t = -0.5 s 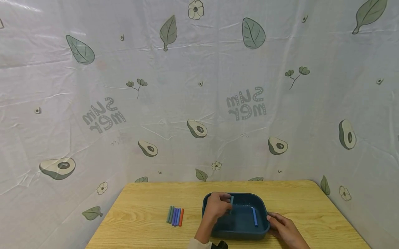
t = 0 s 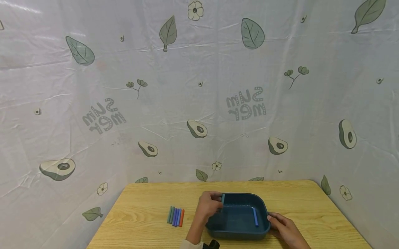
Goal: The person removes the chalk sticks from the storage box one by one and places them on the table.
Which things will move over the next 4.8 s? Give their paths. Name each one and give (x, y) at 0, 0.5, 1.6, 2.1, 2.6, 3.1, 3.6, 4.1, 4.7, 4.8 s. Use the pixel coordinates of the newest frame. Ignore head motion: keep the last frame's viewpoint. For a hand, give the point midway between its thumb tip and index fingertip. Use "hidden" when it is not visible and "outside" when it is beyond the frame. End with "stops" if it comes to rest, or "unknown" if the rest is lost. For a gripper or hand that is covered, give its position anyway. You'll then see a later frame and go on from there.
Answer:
green chalk stick: (223, 202) (204, 200) (172, 206) (166, 211) (165, 213) stops
left hand: (227, 200) (208, 198) (176, 204) (168, 209) (167, 211) (168, 212) (168, 213) (171, 207) (193, 197) (198, 196)

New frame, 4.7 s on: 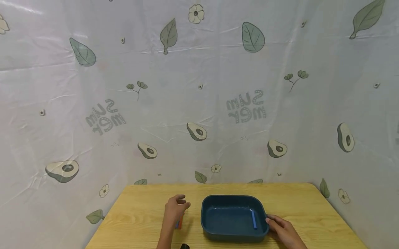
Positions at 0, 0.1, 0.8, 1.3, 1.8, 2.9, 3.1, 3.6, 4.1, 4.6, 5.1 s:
blue chalk stick: (254, 220) (254, 220) (254, 220) (254, 220) (254, 220) (254, 220) (254, 220) (254, 219) (254, 218) (249, 215) (239, 209)
left hand: (192, 199) (197, 198) (220, 195) (230, 195) (239, 198) (255, 209) (257, 212) (258, 216) (259, 219) (255, 214) (244, 207)

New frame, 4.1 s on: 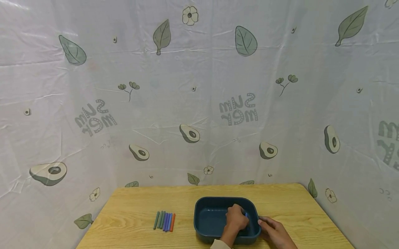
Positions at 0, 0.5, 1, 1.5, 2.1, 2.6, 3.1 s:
blue chalk stick: (246, 219) (241, 216) (232, 210) (215, 205) (190, 202) (168, 205) hidden
left hand: (251, 219) (246, 215) (236, 208) (220, 203) (194, 199) (172, 203) unknown

